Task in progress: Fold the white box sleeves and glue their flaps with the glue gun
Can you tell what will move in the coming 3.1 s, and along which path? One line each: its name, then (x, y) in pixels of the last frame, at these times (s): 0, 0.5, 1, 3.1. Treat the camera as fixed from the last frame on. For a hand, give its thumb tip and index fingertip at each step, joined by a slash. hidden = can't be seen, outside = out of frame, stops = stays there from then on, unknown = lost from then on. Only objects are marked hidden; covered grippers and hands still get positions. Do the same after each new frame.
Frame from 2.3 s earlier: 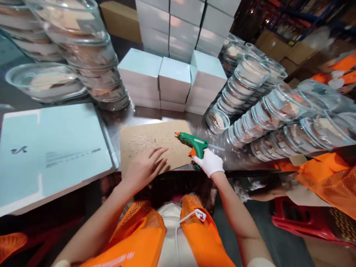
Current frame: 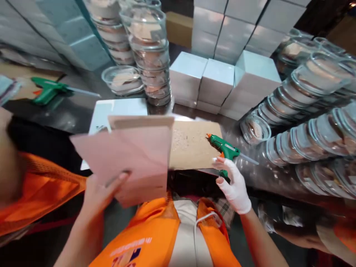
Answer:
green glue gun: (224, 148) (224, 148) (224, 148) (241, 176)
white box sleeve: (131, 159) (201, 164) (203, 191) (195, 180)
left hand: (121, 170)/(117, 166) (185, 170)/(181, 150) unknown
right hand: (215, 178)/(214, 161) (220, 173)/(225, 144) (221, 182)/(228, 169) (228, 181)/(227, 182)

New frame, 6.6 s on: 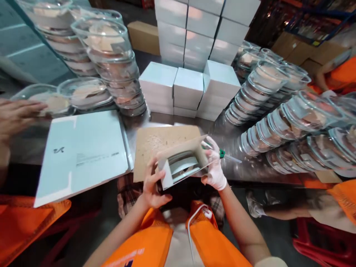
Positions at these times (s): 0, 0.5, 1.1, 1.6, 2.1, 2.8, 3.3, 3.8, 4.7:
green glue gun: (221, 154) (210, 153) (223, 149) (203, 188) (218, 171) (211, 148) stops
white box sleeve: (184, 163) (175, 165) (171, 180) (185, 183) (180, 180) (186, 185) (180, 186) (185, 124) (193, 72)
right hand: (203, 182)/(202, 153) (214, 157)/(213, 156) (219, 163)/(223, 163) (195, 196)/(198, 194) (207, 180)/(211, 182) (201, 157)/(197, 152) (192, 176)/(191, 169) (193, 159)/(189, 154) (201, 161)/(198, 157)

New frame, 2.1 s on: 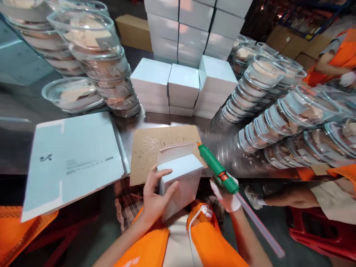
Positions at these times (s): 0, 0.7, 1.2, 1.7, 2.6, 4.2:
green glue gun: (217, 169) (211, 146) stops
white box sleeve: (179, 180) (186, 186) (180, 187) (182, 122) (188, 65) (188, 65)
white box sleeve: (72, 162) (72, 162) (72, 162) (72, 162) (71, 153) (181, 181)
left hand: (175, 180)/(169, 173) (178, 178)/(169, 169) (173, 176)/(170, 176) (113, 140)/(117, 128) (52, 144)/(25, 154) unknown
right hand: (207, 178)/(211, 180) (201, 155)/(196, 150) (191, 176)/(191, 168) (192, 158)/(187, 154) (201, 160)/(197, 156) (202, 182)/(200, 170)

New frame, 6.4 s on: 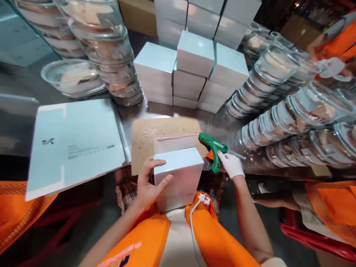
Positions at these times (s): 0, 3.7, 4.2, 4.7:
white box sleeve: (178, 176) (163, 165) (182, 164) (179, 176)
round glass container: hidden (264, 130) (200, 147) (184, 170)
left hand: (169, 172)/(163, 164) (161, 195)/(131, 160) (176, 185)/(158, 151) (164, 204)/(165, 173)
right hand: (216, 147)/(216, 157) (242, 138)/(267, 116) (241, 153)/(226, 119) (203, 186)/(192, 164)

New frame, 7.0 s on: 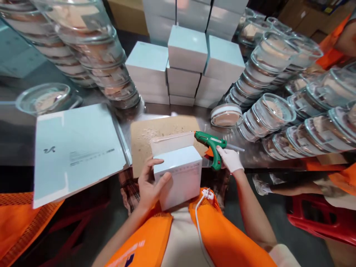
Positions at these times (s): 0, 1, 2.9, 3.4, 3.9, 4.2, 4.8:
green glue gun: (211, 144) (209, 142) (209, 142) (209, 142) (209, 142) (209, 142) (220, 139)
white box sleeve: (178, 174) (164, 167) (141, 43) stops
white box sleeve: (79, 152) (79, 152) (162, 188) (155, 180) (183, 166) (179, 172) (170, 175)
left hand: (168, 170)/(162, 163) (146, 150)/(143, 151) (153, 191)/(160, 178) (147, 198)/(146, 184) (172, 195)/(165, 181) (170, 186)/(162, 179) (160, 172)/(157, 165)
right hand: (215, 142)/(217, 154) (193, 182)/(204, 147) (195, 189)/(186, 191) (211, 179)/(203, 160) (199, 163)/(198, 151) (211, 156)/(212, 149) (217, 149)/(219, 153)

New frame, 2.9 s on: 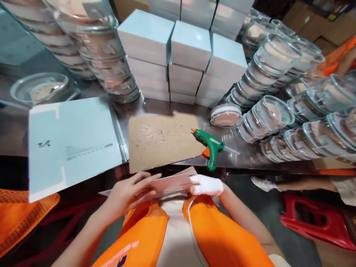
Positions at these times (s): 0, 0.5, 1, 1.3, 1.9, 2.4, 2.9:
green glue gun: (210, 142) (210, 142) (210, 142) (210, 142) (219, 139) (188, 172) (216, 153)
white box sleeve: (159, 185) (152, 176) (181, 164) (177, 170) (167, 172) (175, 162) (171, 170)
left hand: (150, 188)/(158, 175) (144, 194)/(143, 180) (168, 192)/(162, 178) (167, 184)/(160, 176) (158, 169)/(155, 162) (172, 168)/(168, 160) (164, 169)/(159, 162)
right hand: (192, 188)/(183, 189) (209, 179)/(201, 159) (197, 162)/(197, 150) (210, 156)/(211, 148) (216, 149)/(218, 154) (185, 179)/(185, 177) (207, 159)/(208, 161)

